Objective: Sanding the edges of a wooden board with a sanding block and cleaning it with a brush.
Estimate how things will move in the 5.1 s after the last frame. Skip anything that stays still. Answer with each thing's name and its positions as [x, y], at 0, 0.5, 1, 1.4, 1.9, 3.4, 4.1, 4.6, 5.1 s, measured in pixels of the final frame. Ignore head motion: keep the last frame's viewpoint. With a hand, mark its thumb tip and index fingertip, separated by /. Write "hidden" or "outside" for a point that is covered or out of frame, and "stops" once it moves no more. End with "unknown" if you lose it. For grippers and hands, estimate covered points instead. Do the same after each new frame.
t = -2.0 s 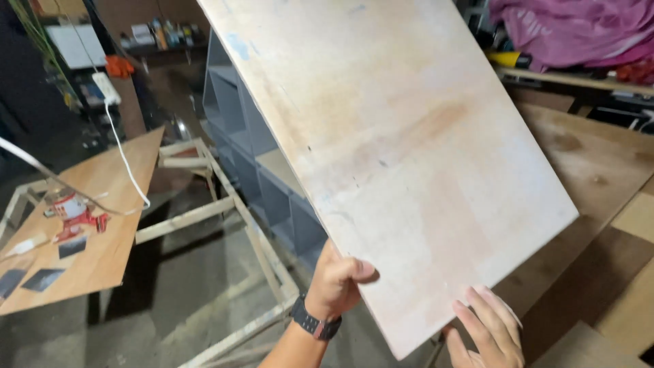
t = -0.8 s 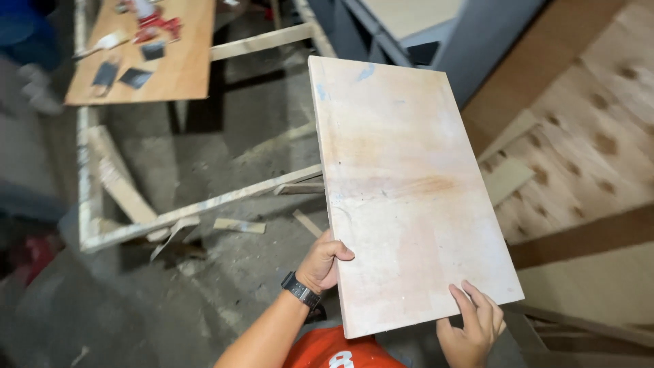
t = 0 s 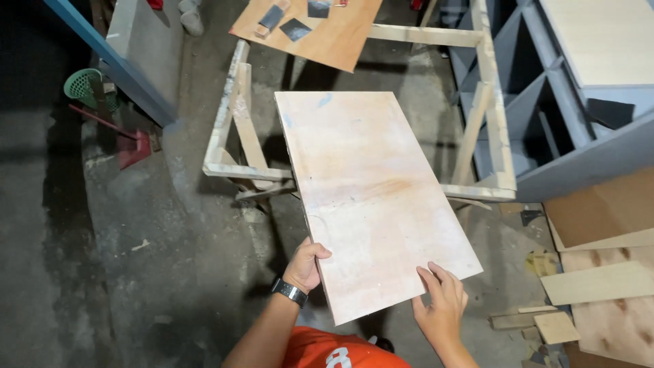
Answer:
pale rectangular wooden board: [366, 192] [284, 158] [271, 161] stops
dark square of sandpaper: [295, 30] [295, 30] [295, 30] [295, 30] [295, 30] [290, 23] [290, 37] [247, 45] [187, 149]
left hand: [327, 255]/[331, 241] [256, 224]/[263, 210] [266, 231]/[272, 212] [256, 245]/[258, 238] [169, 248]/[177, 240] unknown
right hand: [419, 297]/[418, 271] [340, 239]/[337, 214] [336, 224]/[345, 205] [322, 245]/[332, 233] [265, 230]/[270, 226] [275, 31]/[292, 18] [279, 33]/[298, 28] [244, 43]/[245, 43] [166, 150]/[180, 147]

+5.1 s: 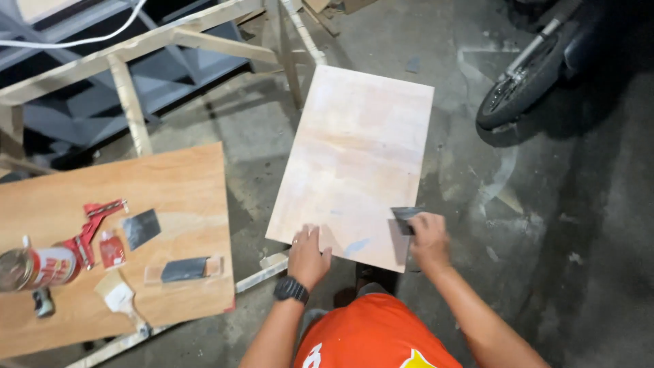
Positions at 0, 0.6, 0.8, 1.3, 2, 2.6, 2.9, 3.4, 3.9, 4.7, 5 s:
dark square of sandpaper: [407, 218] [410, 171] [446, 152] [394, 148] [398, 130] [381, 119] [397, 99] [412, 91] [317, 105] [363, 84] [423, 72]
left hand: [329, 249]/[317, 228] [354, 238]/[320, 202] [348, 239]/[320, 204] [347, 241]/[332, 199] [348, 240]/[333, 198] [347, 242]/[332, 199] [347, 241]/[332, 200] [347, 243]/[332, 205] [350, 244]/[334, 207] [324, 235]/[331, 215] [327, 236]/[333, 212]
right hand: [421, 238]/[410, 223] [399, 203]/[390, 184] [438, 187]/[446, 166] [386, 181]/[383, 161] [399, 159]/[398, 139] [379, 145]/[379, 127] [400, 112]/[396, 125] [411, 116]/[417, 106] [318, 133]/[313, 115] [361, 111]/[359, 91] [417, 93]/[437, 81]

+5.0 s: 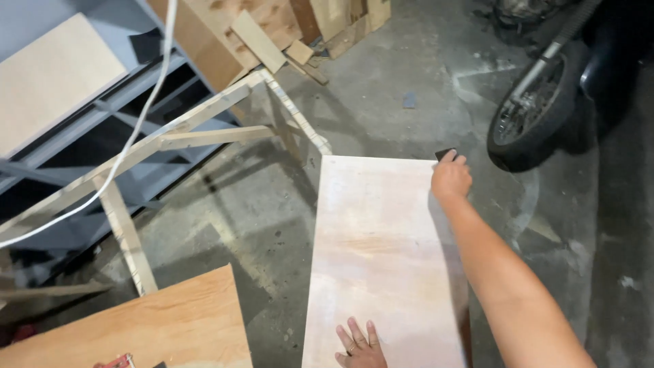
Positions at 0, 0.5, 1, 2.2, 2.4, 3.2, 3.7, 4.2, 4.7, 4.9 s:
dark square of sandpaper: [446, 157] [298, 199] [476, 233] [325, 357] [407, 328] [370, 345] outside [381, 304] [469, 330] [424, 319]
left hand: [368, 361]/[368, 325] outside/[371, 321] outside/[367, 317] outside outside outside outside outside outside outside
right hand: [435, 165]/[456, 150] [312, 210]/[299, 189] [477, 245]/[485, 231] outside/[322, 350] [404, 347]/[401, 320] [366, 366]/[364, 331] outside [378, 329]/[380, 321] [470, 353]/[463, 326] [421, 349]/[422, 333]

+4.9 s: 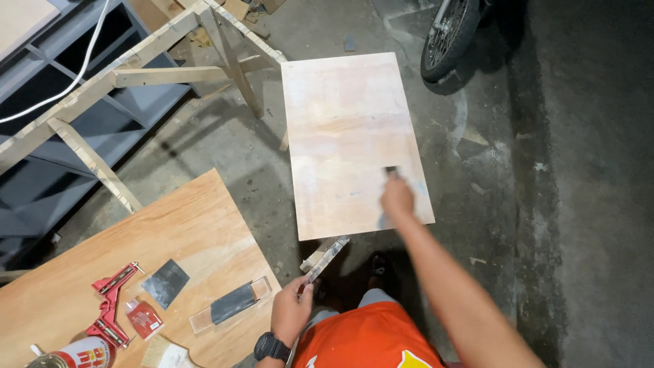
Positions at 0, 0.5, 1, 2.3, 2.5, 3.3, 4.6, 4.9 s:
dark square of sandpaper: [391, 173] [281, 235] [208, 268] [214, 263] stops
wooden sanding block wrapped in sandpaper: [232, 304] [232, 304] [232, 304] [294, 265] [323, 252] [412, 224] [433, 234] [450, 238]
left hand: [309, 286]/[310, 279] [297, 298]/[296, 288] [267, 349]/[263, 341] [301, 266]/[299, 261] [329, 254]/[323, 256] [419, 234]/[418, 221] [454, 228]/[438, 225] [472, 229]/[457, 226]
right hand: [393, 192]/[392, 182] [290, 238]/[277, 230] [225, 269]/[207, 266] [302, 278]/[297, 259] [341, 258]/[332, 240] [424, 237]/[419, 216] [448, 245]/[440, 226] [456, 241]/[448, 226]

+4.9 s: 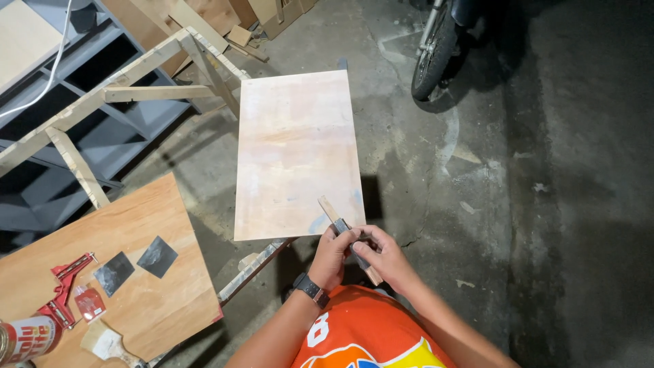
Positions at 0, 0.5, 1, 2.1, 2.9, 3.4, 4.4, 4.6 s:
pale rectangular wooden board: [298, 151] [298, 151] [298, 151] [297, 154] [275, 162] [275, 164] [337, 95] [323, 133]
wooden sanding block wrapped in sandpaper: [350, 240] [359, 240] [379, 217] [366, 164] [346, 138] [344, 147] [361, 10] [366, 8]
left hand: [364, 231]/[357, 229] [371, 231]/[366, 226] [300, 213]/[292, 212] [241, 171]/[243, 185] [241, 201]/[242, 217] [222, 186]/[224, 203] [182, 79]/[194, 85] [195, 82]/[205, 90]
right hand: [352, 243]/[350, 229] [359, 238]/[354, 231] [386, 215]/[381, 210] [369, 161]/[372, 160] [346, 133]/[348, 132] [343, 139]/[344, 138] [353, 8]/[358, 9] [351, 19]/[356, 23]

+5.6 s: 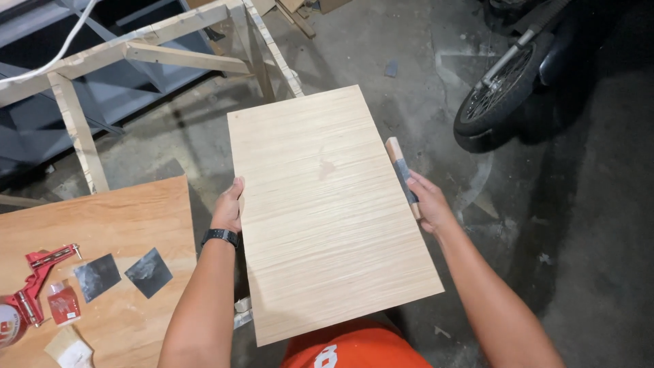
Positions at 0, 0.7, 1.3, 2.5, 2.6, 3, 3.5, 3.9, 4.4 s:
wooden sanding block wrapped in sandpaper: [404, 178] [395, 201] [396, 220] [417, 293] [419, 303] [418, 301] [419, 295] [412, 278] [408, 277]
left hand: [240, 177]/[245, 178] [244, 189]/[247, 190] [270, 206]/[248, 189] [367, 275]/[332, 217] stops
right hand: [406, 178]/[406, 169] [396, 199]/[398, 191] [397, 220]/[399, 210] [419, 297]/[416, 277] [421, 308]/[417, 286] [421, 306]/[417, 284] [419, 300]/[416, 277] [414, 282]/[410, 261] [410, 280]/[406, 260]

